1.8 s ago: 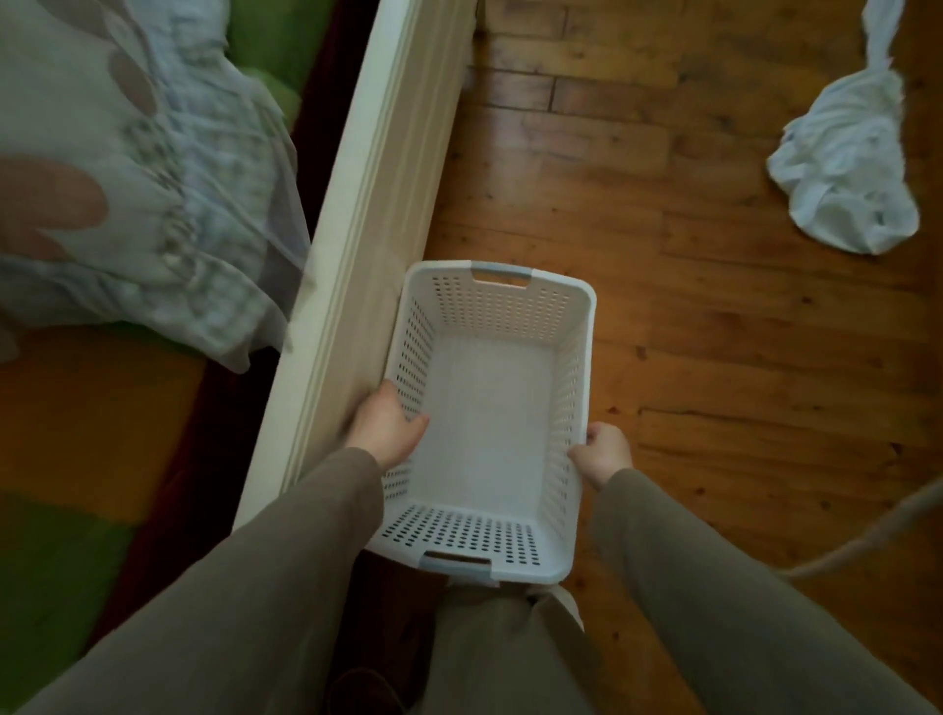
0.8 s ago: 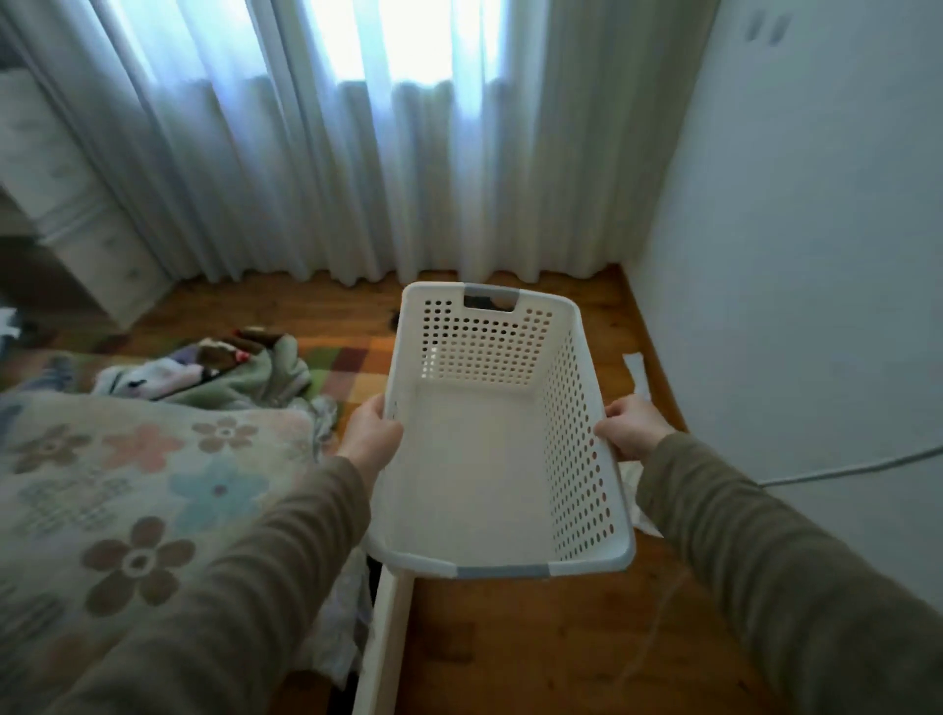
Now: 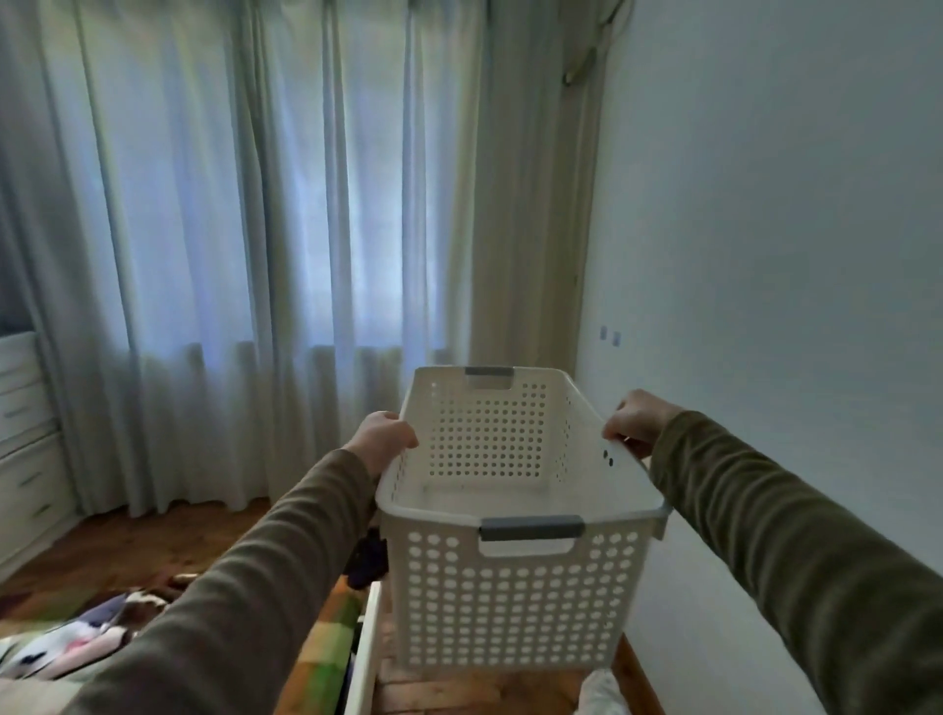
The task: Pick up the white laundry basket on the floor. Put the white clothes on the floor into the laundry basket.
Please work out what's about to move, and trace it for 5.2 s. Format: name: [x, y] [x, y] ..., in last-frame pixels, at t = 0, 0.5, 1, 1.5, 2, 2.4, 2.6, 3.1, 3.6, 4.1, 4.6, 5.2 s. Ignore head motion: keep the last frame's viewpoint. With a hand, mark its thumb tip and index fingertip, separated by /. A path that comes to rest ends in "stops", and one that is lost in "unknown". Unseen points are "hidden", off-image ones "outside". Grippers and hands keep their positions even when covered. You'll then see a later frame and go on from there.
white plastic laundry basket: [513, 516] [557, 428] [546, 407] [528, 411] [548, 439] [556, 461] [555, 475] [548, 550] [541, 616] [541, 641] [541, 646] [539, 652]
left hand: [408, 445]/[418, 440] [478, 379]/[490, 376] [484, 366]/[493, 363] [481, 379]/[486, 374] [509, 419]/[508, 411] [528, 446]/[526, 434] [527, 462]/[525, 448] [524, 536]/[524, 524] [523, 599]/[521, 585] [523, 621]/[520, 606] [524, 624]/[523, 608] [522, 630]/[521, 613]
right hand: [605, 434]/[604, 438] [630, 373]/[626, 378] [605, 367]/[604, 370] [586, 387]/[583, 387] [596, 422]/[595, 427] [602, 462]/[602, 466] [603, 482]/[602, 486] [599, 561]/[600, 563] [604, 627]/[606, 623] [602, 683]/[608, 671] outside/[607, 693] [598, 682]/[603, 690]

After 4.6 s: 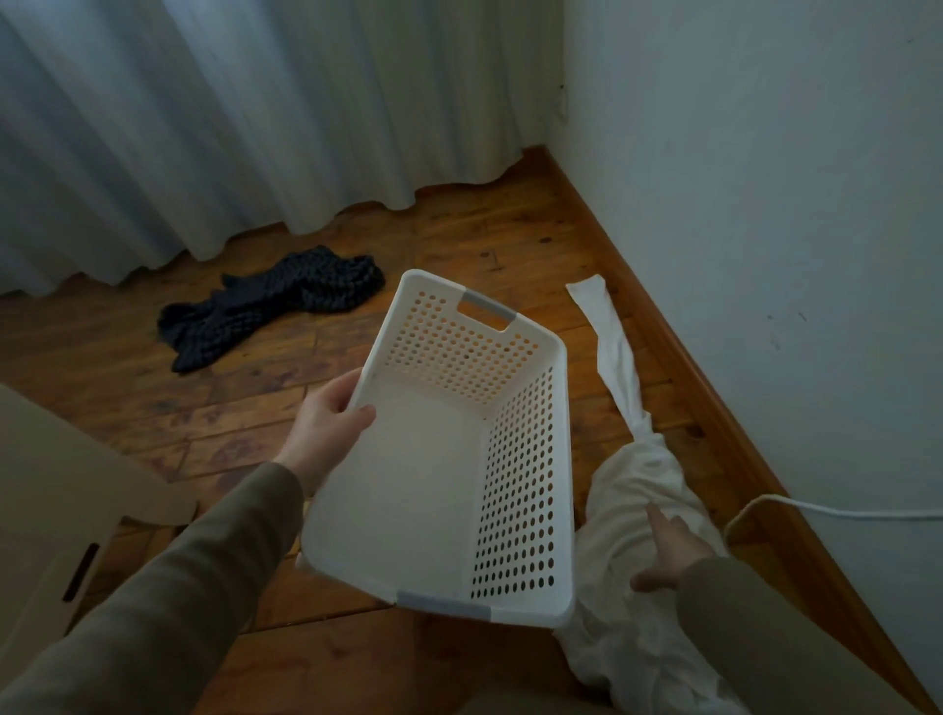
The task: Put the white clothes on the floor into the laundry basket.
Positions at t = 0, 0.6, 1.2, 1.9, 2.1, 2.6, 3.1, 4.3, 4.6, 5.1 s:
white plastic laundry basket: [446, 454] [444, 467] [438, 490] [436, 473] [435, 470] [439, 469] [436, 469] outside hidden hidden
white long-sleeved garment: [634, 560] [636, 550] [460, 371] [415, 517] [416, 512] [383, 521] [379, 548] hidden hidden hidden
left hand: [381, 408]/[385, 362] [380, 422]/[386, 376] [371, 430]/[378, 381] [362, 432]/[375, 379] [358, 435]/[374, 378] [361, 433]/[378, 377] [360, 434]/[377, 380] outside unknown
right hand: [626, 578]/[653, 499] [630, 493]/[644, 501] [493, 280]/[478, 283] [580, 400]/[581, 405] [568, 434]/[571, 447] [536, 341]/[515, 348] [479, 434]/[477, 425] outside unknown

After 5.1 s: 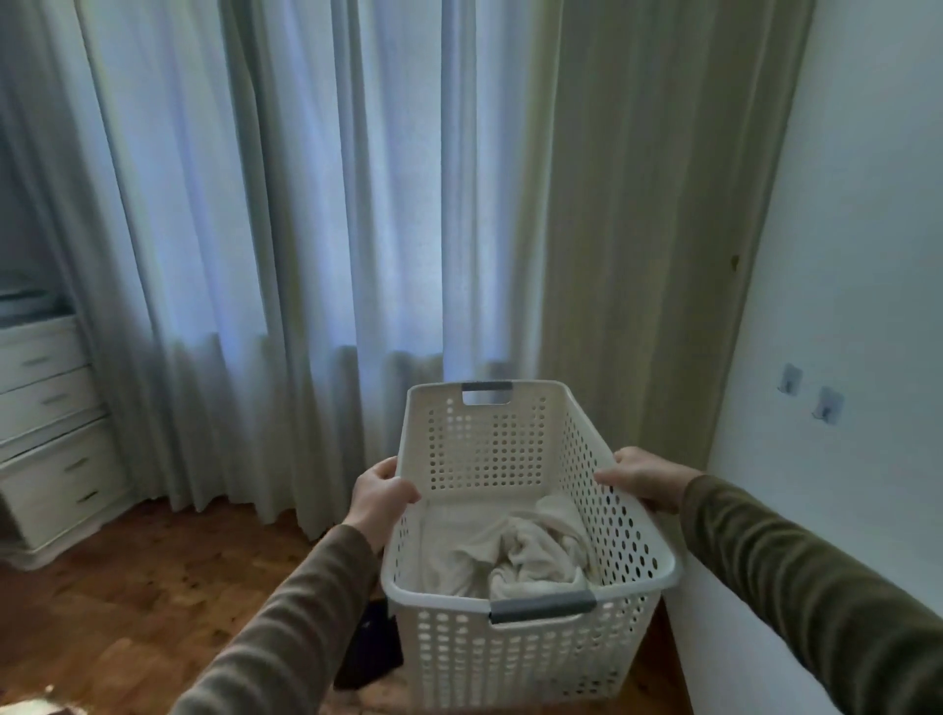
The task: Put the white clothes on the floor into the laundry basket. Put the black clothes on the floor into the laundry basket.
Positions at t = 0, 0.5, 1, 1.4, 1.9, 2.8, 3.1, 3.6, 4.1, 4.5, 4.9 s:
white plastic laundry basket: [516, 543] [503, 458] [472, 386] [434, 365] [414, 368] [370, 459] [372, 515] [380, 617] [398, 635] [403, 629] [407, 623]
white long-sleeved garment: [523, 553] [506, 463] [475, 394] [435, 374] [416, 377] [386, 478] [385, 535] [391, 636] [407, 654] [412, 648] [416, 642]
left hand: [415, 498]/[430, 464] [420, 426]/[433, 401] [402, 368]/[412, 350] [377, 347]/[380, 335] [367, 364]/[356, 353] [337, 464]/[318, 460] [344, 529]/[327, 523] [359, 632]/[343, 626] [380, 646]/[365, 638] [385, 635]/[374, 625] [387, 631]/[381, 613]
right hand: [595, 476]/[593, 484] [555, 399]/[555, 412] [511, 346]/[515, 353] [468, 334]/[471, 338] [432, 334]/[436, 341] [391, 435]/[393, 444] [400, 478]/[401, 487] [414, 561]/[413, 561] [424, 592]/[423, 582] [424, 620]/[419, 599] [433, 643]/[422, 613]

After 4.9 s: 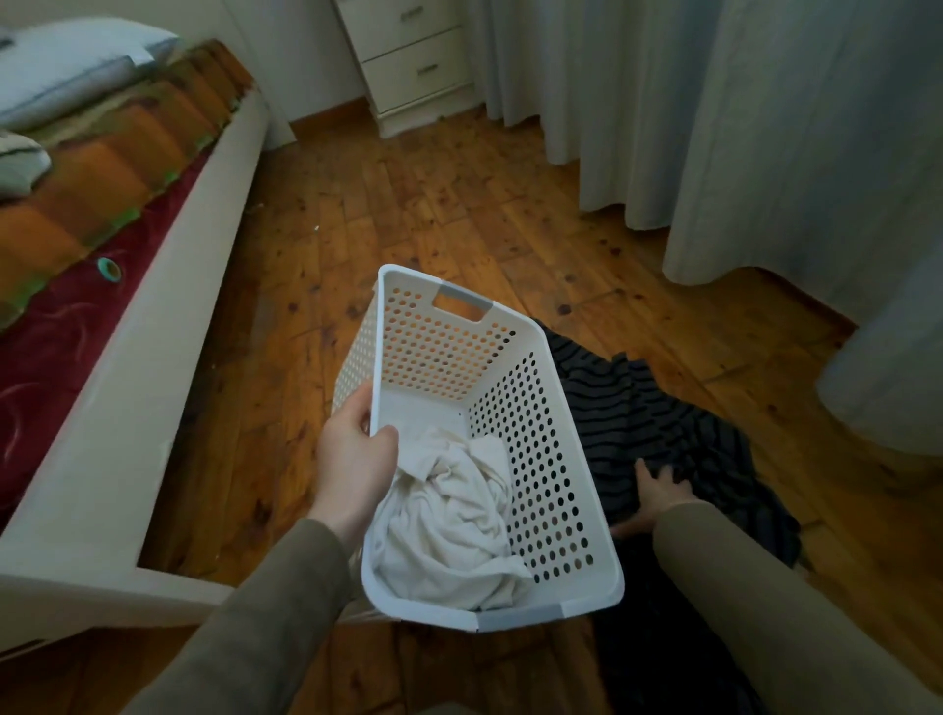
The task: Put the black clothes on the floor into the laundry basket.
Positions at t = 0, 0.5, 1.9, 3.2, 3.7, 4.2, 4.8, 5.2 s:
white plastic laundry basket: [474, 454] [472, 455] [425, 463] [432, 464] [425, 462] [444, 446] outside hidden
black striped garment: [663, 501] [649, 509] [417, 476] [385, 489] [382, 511] [383, 476] hidden hidden
left hand: [398, 422]/[406, 368] [406, 421]/[413, 365] [369, 420]/[363, 381] [373, 419]/[367, 375] [360, 424]/[358, 384] [332, 421]/[337, 383] outside unknown
right hand: [606, 534]/[644, 454] [639, 486]/[638, 462] [386, 521]/[394, 459] [459, 323]/[450, 334] [455, 417]/[443, 408] [538, 429]/[546, 420] outside unknown

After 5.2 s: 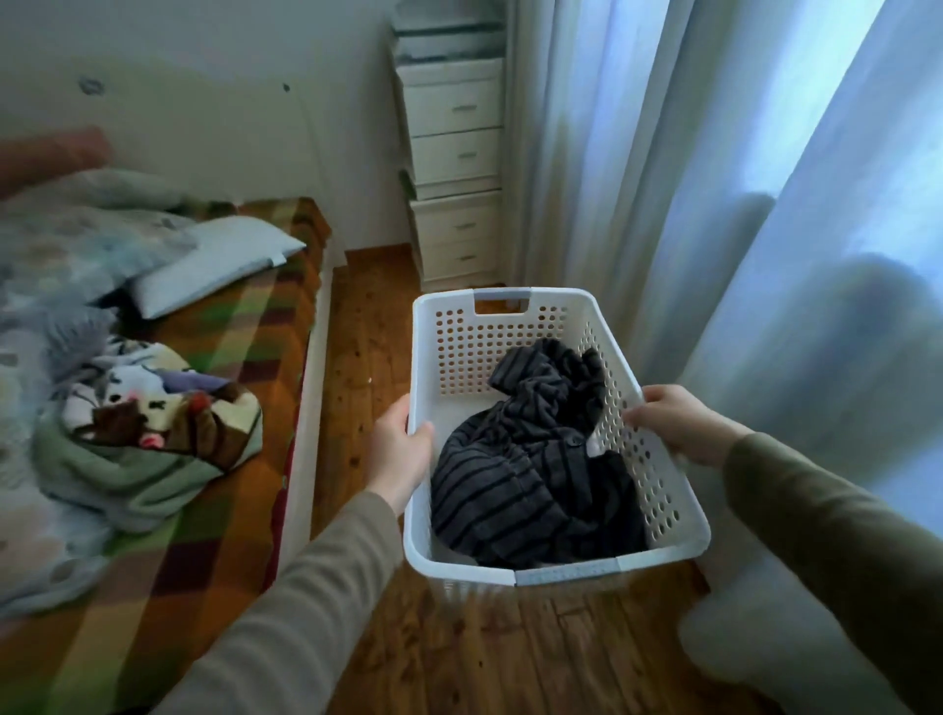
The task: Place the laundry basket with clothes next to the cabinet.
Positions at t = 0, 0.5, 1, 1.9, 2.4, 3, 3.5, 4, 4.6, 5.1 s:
white plastic laundry basket: [541, 439] [528, 296] [413, 158] [417, 54] [403, 53] [448, 56] [454, 67] [457, 83] [458, 148] [462, 222]
black striped garment: [533, 461] [528, 306] [419, 134] [417, 31] [406, 35] [451, 43] [456, 59] [457, 83] [455, 152] [459, 227]
left hand: [428, 417]/[426, 388] [357, 233]/[364, 219] [275, 62]/[291, 66] [344, 7]/outside [355, 6]/[359, 2] [411, 23]/[419, 18] [423, 41]/[430, 41] [436, 62]/[442, 62] [440, 133]/[447, 133] [445, 207]/[451, 205]
right hand: [630, 418]/[619, 415] [662, 230]/[650, 238] [542, 80]/[538, 82] outside/[486, 7] [461, 11]/[462, 18] [496, 23]/[496, 28] [495, 43]/[493, 45] [491, 71]/[492, 77] [487, 146]/[488, 153] [487, 226]/[489, 232]

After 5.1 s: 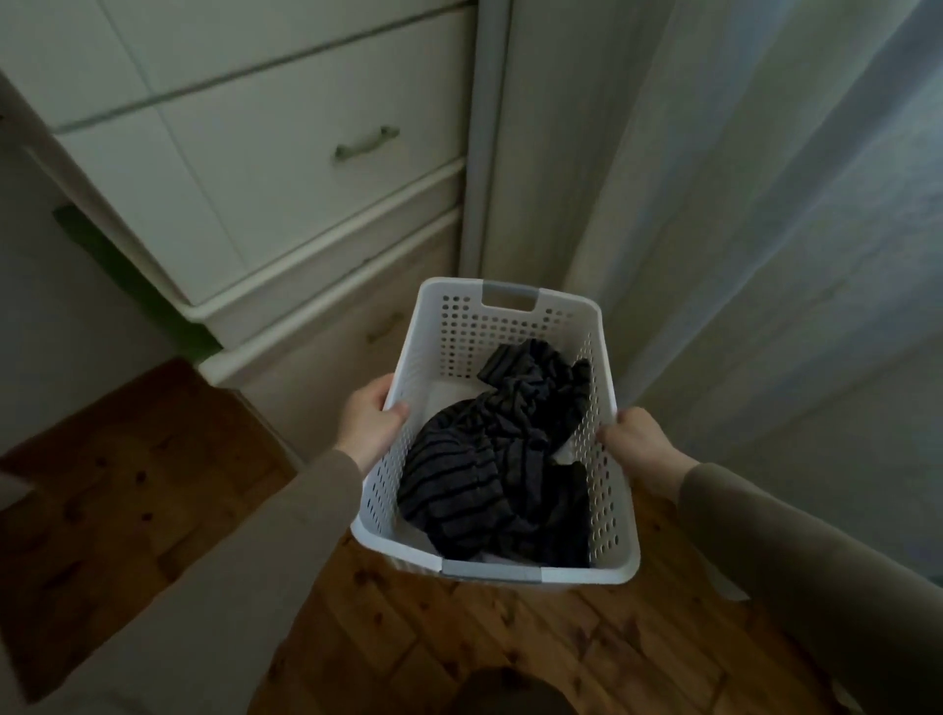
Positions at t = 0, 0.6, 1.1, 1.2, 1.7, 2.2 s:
white plastic laundry basket: [501, 435] [474, 499] [471, 502] [473, 501] [448, 490] [420, 458]
black striped garment: [501, 461] [475, 515] [474, 515] [474, 515] [452, 508] [421, 469]
left hand: [406, 400]/[411, 371] [417, 479]/[419, 459] [418, 495]/[407, 478] [409, 513]/[387, 505] [364, 521]/[357, 509] [329, 469]/[321, 461]
right hand: [605, 433]/[602, 436] [535, 497]/[535, 497] [525, 492]/[527, 491] [525, 490]/[530, 489] [504, 500]/[499, 489] [462, 467]/[457, 462]

